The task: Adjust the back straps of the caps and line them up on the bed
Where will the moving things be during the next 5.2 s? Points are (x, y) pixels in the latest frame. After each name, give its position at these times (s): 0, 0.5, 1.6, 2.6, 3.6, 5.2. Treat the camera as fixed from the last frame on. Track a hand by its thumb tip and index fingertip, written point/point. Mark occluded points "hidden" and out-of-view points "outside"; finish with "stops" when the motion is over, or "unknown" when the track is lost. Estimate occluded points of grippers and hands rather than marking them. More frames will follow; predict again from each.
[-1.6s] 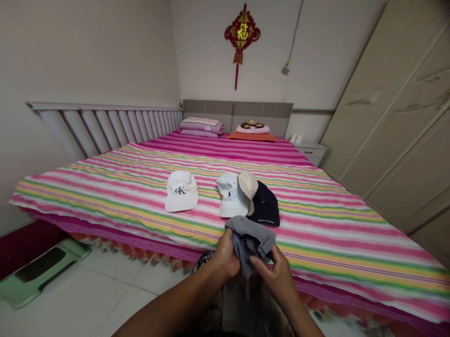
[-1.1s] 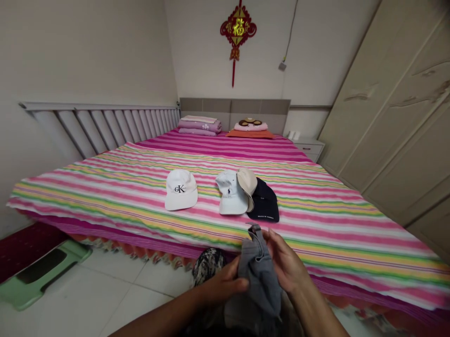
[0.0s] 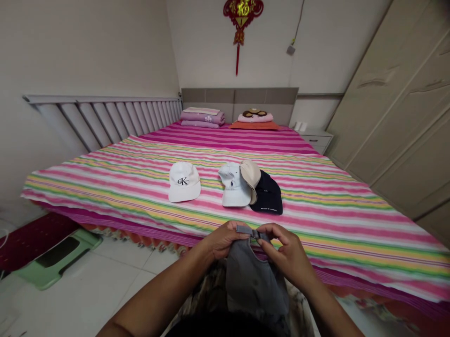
gray baseball cap: (255, 276) (251, 275) (247, 270) (248, 278) (221, 258) (182, 178)
left hand: (252, 236)/(251, 235) (257, 238)/(254, 238) (254, 236)/(251, 239) (251, 237)/(250, 238) (211, 205)/(211, 211) (173, 197)/(172, 199)
right hand: (262, 239)/(257, 232) (265, 238)/(256, 237) (263, 247)/(256, 239) (269, 230)/(266, 240) (237, 244)/(228, 242) (267, 220)/(267, 222)

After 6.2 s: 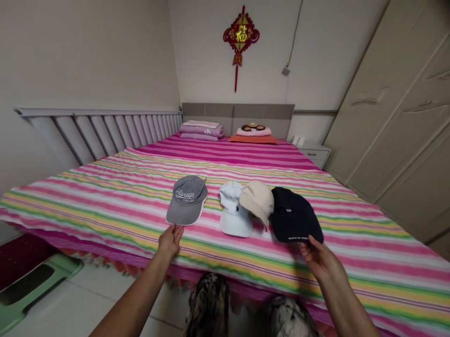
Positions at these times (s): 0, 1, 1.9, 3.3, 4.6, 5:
dark navy baseball cap: (294, 216) (260, 321) outside (205, 295) (184, 198) (184, 199)
left hand: (176, 226)/(175, 223) (246, 268)/(244, 243) (258, 293)/(258, 290) (183, 285)/(190, 272) (166, 204)/(167, 204) (218, 228)/(219, 226)
right hand: (302, 235)/(312, 236) (319, 300)/(280, 278) (266, 281)/(272, 290) (245, 226)/(240, 224) (267, 231)/(264, 231) (269, 241)/(274, 241)

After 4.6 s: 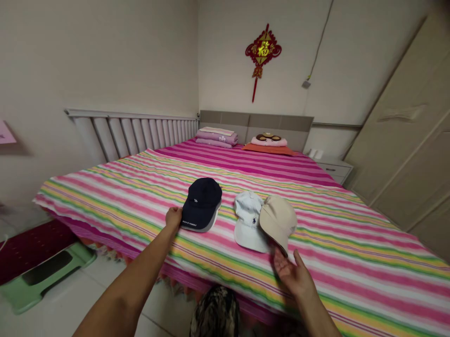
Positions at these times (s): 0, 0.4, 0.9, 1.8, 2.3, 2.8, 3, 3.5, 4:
beige baseball cap: (278, 220) (288, 223) (289, 287) outside outside outside outside (255, 318) (211, 189)
left hand: (183, 206)/(184, 207) (236, 238)/(236, 236) (259, 255)/(267, 245) (292, 316)/(293, 310) (283, 302)/(271, 302) (254, 269)/(248, 271) (238, 254)/(236, 258) outside/(223, 325) (186, 211)/(190, 201)
right hand: (286, 249)/(284, 248) (291, 261)/(296, 261) outside/(303, 311) (311, 299)/(307, 305) (314, 295)/(321, 311) outside/(283, 314) (296, 319)/(293, 312) (295, 272)/(290, 268) (295, 286)/(273, 275)

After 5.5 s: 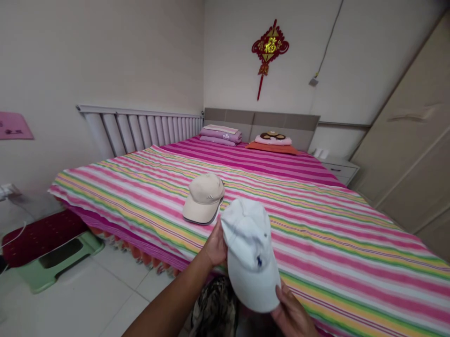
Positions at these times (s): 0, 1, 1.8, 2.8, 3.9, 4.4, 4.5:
pale blue polo cap: (250, 251) outside outside outside hidden (248, 303) (251, 311)
left hand: (221, 218)/(237, 222) (289, 316)/(291, 309) (300, 328)/(288, 322) (249, 262)/(250, 265) unknown
right hand: (275, 283)/(269, 270) (347, 331)/(317, 314) (304, 315)/(303, 323) (301, 294)/(277, 291) unknown

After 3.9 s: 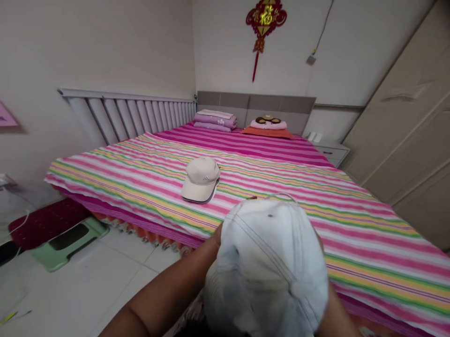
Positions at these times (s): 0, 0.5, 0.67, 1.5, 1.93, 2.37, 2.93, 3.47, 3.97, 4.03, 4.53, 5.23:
pale blue polo cap: hidden (240, 256) (243, 262) (259, 242) (220, 148) (202, 171) (200, 175) stops

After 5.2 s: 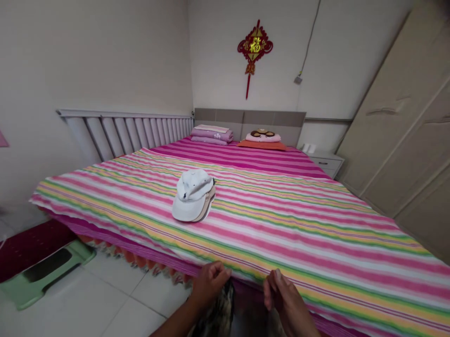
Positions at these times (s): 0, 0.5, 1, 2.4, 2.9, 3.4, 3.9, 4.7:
pale blue polo cap: (192, 195) (192, 195) (192, 195) (189, 192) (190, 195) (201, 193) (245, 275) (260, 311)
left hand: (230, 270)/(220, 280) (229, 237)/(224, 266) (228, 228)/(232, 261) (181, 209)/(179, 207) (178, 209)/(178, 204) (197, 225)/(197, 208) (215, 276)/(227, 270) (212, 259)/(222, 254)
right hand: (274, 268)/(271, 294) (316, 256)/(288, 257) (306, 248)/(280, 255) unknown

